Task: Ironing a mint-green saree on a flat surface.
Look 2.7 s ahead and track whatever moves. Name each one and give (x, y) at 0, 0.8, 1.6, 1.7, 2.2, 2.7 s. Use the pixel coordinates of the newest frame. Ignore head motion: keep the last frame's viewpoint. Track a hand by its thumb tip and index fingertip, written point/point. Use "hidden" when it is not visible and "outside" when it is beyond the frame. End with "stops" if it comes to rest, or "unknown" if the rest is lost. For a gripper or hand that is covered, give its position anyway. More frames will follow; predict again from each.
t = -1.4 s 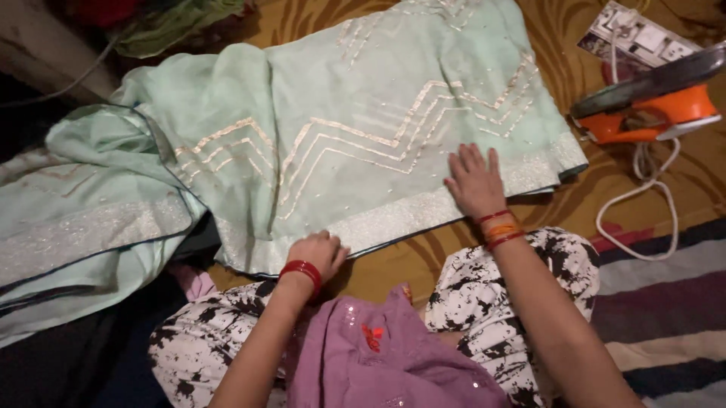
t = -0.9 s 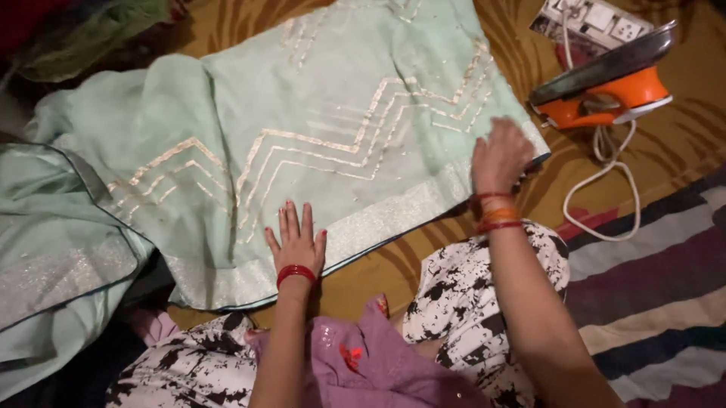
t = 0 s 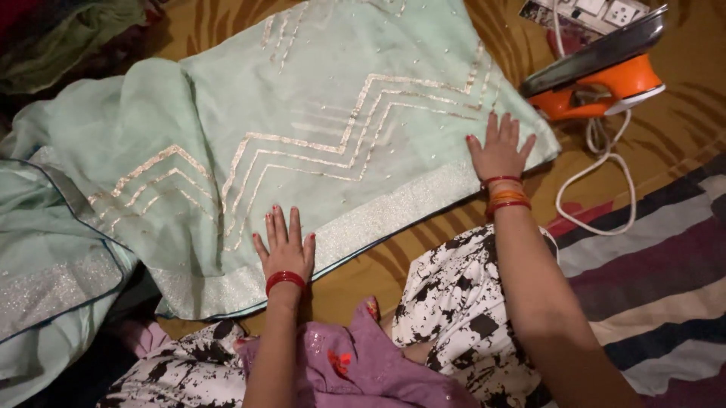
mint-green saree with silver border: (289, 162) (291, 163) (269, 153) (274, 153) (268, 152) (273, 147)
left hand: (311, 236)/(292, 207) (304, 237)/(284, 211) (285, 199)/(258, 174) (281, 202)/(254, 177) (271, 213)/(241, 189) (298, 164)/(274, 135)
right hand: (469, 137)/(494, 111) (429, 152)/(446, 120) (330, 165)/(332, 128) (351, 154)/(356, 117) (292, 214)/(287, 176) (341, 167)/(350, 130)

